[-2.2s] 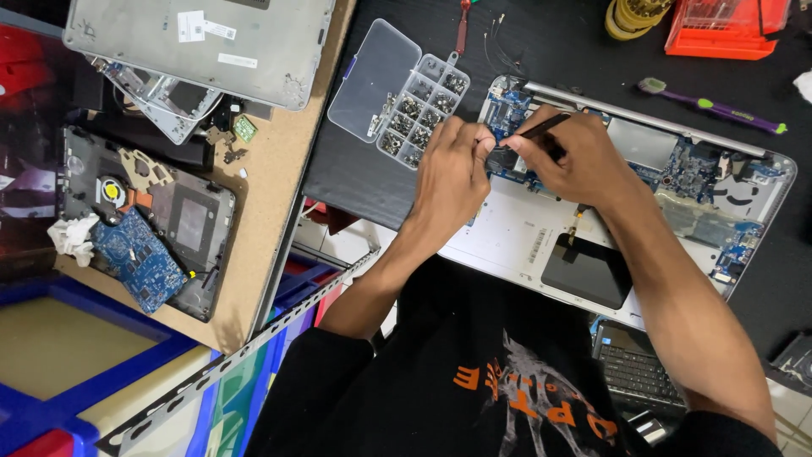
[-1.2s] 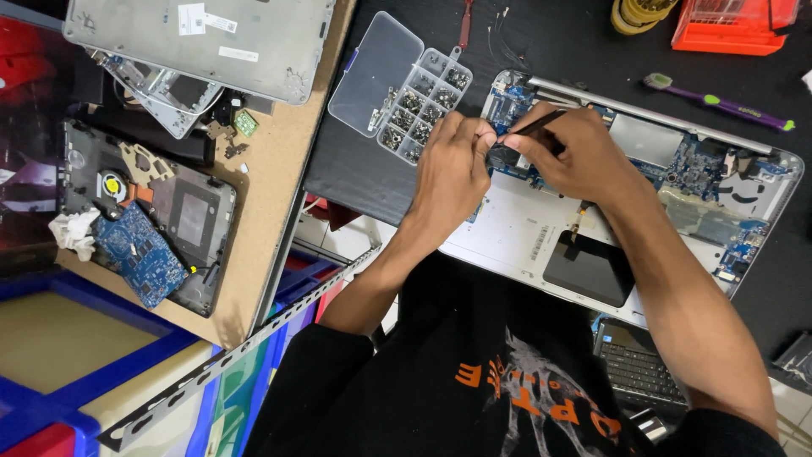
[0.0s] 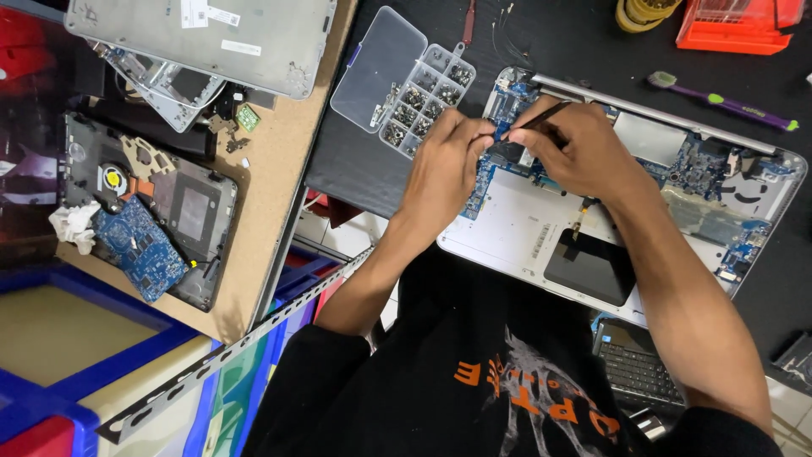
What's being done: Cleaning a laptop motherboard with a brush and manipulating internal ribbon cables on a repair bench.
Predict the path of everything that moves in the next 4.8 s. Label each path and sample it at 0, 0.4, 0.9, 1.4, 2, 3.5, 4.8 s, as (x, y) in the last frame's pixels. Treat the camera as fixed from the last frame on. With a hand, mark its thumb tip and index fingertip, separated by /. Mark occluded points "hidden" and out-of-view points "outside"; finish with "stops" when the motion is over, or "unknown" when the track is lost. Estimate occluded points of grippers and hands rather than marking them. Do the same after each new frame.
black tweezers: (538, 119) (537, 124) (535, 129) (542, 123) (536, 127) (512, 158) (586, 94)
left hand: (486, 136)/(491, 136) (491, 142)/(490, 145) (491, 142)/(488, 137) (488, 142)/(488, 143) (487, 142)/(489, 148) (481, 143)/(485, 144) (499, 178)/(495, 180)
right hand: (513, 129)/(510, 130) (511, 130)/(511, 138) (512, 132)/(512, 142) (517, 127)/(517, 137) (512, 133)/(514, 145) (506, 162)/(522, 168) (550, 105)/(545, 102)

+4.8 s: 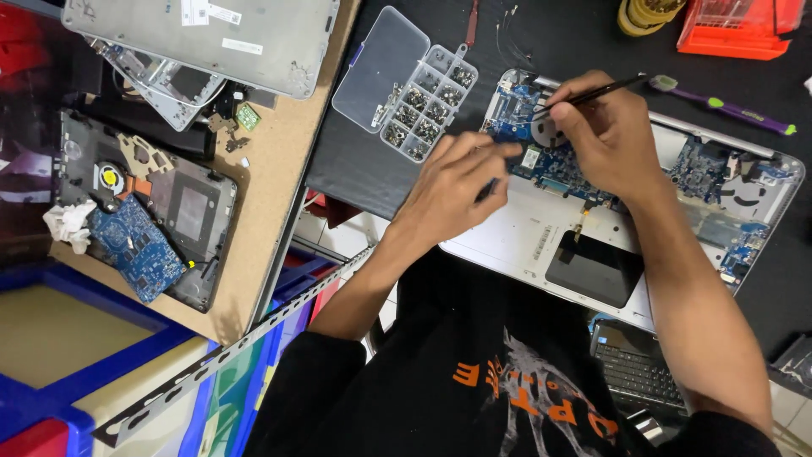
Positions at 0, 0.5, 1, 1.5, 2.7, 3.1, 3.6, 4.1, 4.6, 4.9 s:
black tweezers: (589, 95) (584, 101) (550, 105) (564, 101) (550, 105) (520, 121) (548, 111) (558, 112) (540, 104) (537, 107)
left hand: (501, 179)/(497, 181) (490, 145)/(480, 154) (484, 153)/(451, 168) (495, 151)/(490, 120) (471, 152)/(465, 136) (466, 155)/(469, 150) (477, 172)/(479, 157) (464, 160)/(463, 159) (481, 156)/(480, 153) (491, 154)/(487, 150)
right hand: (553, 107)/(548, 103) (547, 112)/(541, 113) (525, 114)/(522, 110) (527, 111)/(525, 109) (522, 111)/(521, 108) (491, 131)/(487, 129) (516, 117)/(515, 113) (528, 121)/(525, 116) (516, 121)/(509, 115) (513, 121)/(510, 119)

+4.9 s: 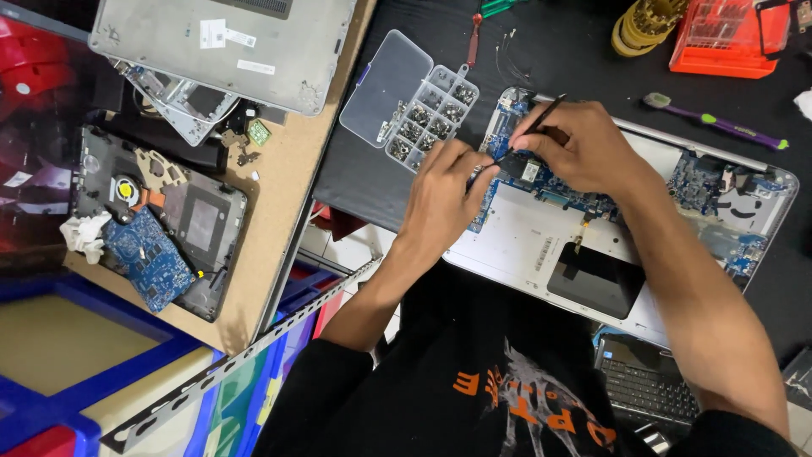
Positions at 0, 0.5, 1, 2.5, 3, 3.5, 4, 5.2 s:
black tweezers: (535, 124) (534, 144) (547, 128) (542, 140) (537, 146) (536, 143) (538, 138) (532, 166)
right hand: (513, 137)/(509, 135) (510, 153)/(512, 160) (526, 134)/(526, 146) (522, 146)/(516, 145) (515, 151)/(513, 160) (518, 148)/(514, 153) (519, 148)/(513, 147) (513, 165)/(512, 174)

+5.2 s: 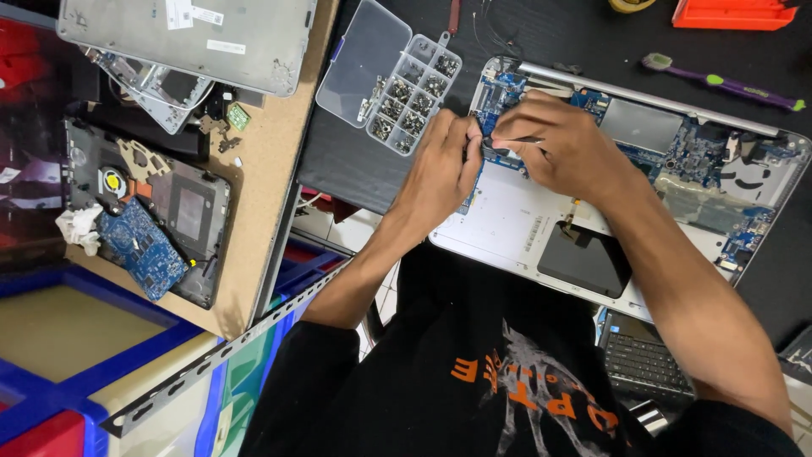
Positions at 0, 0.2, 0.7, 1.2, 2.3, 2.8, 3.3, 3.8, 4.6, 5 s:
black tweezers: (516, 140) (517, 149) (506, 175) (522, 111) (544, 90) (544, 90) (642, 32) (707, 90) (736, 111) outside
left hand: (476, 139)/(477, 136) (475, 141)/(478, 136) (475, 141)/(475, 134) (466, 143)/(470, 140) (446, 144)/(464, 140) (437, 141)/(437, 148) (434, 128)/(444, 119) (449, 151)/(505, 127) (436, 149)/(523, 112) (539, 117)/(562, 112)
right hand: (495, 140)/(497, 149) (495, 147)/(496, 150) (503, 150)/(507, 163) (511, 112)/(503, 114) (517, 100)/(517, 105) (519, 100)/(518, 105) (608, 30)/(604, 28) (762, 85)/(742, 89) (771, 114)/(758, 101) outside

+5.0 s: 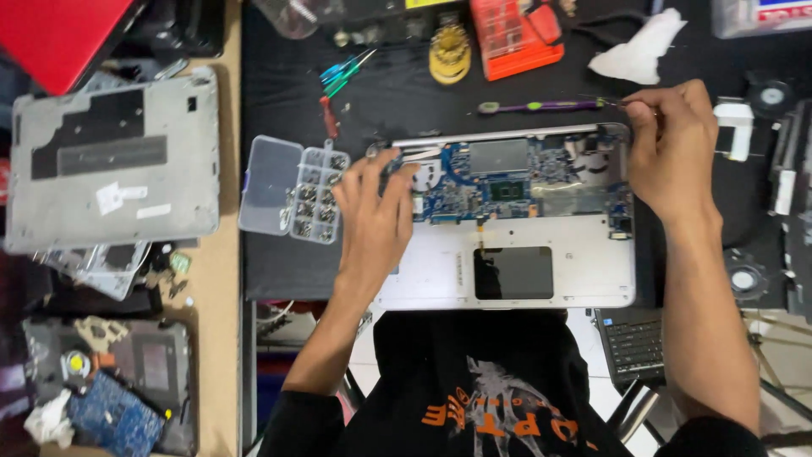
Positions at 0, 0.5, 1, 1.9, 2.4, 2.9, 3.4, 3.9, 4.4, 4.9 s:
black tweezers: (596, 105) (556, 86) (506, 92) stops
purple and green toothbrush: (540, 107) (532, 107) (470, 125) (427, 183) (431, 181) (446, 178) (431, 175) (440, 164) (437, 162) (460, 117)
left hand: (402, 182)/(417, 172) (495, 111)/(498, 96) (437, 130)/(441, 127) (369, 221)/(363, 196) (373, 224)/(366, 196) (369, 225)/(367, 182) (367, 225)/(366, 192) (367, 226)/(362, 183) (358, 236)/(364, 187) (357, 239)/(383, 197)
right hand: (643, 101)/(628, 101) (582, 79)/(580, 67) (500, 115)/(485, 114) (415, 185)/(422, 187) (418, 188)/(425, 190) (431, 183)/(445, 191) (413, 176)/(433, 181) (424, 171)/(435, 171) (426, 166)/(430, 169) (453, 104)/(474, 115)

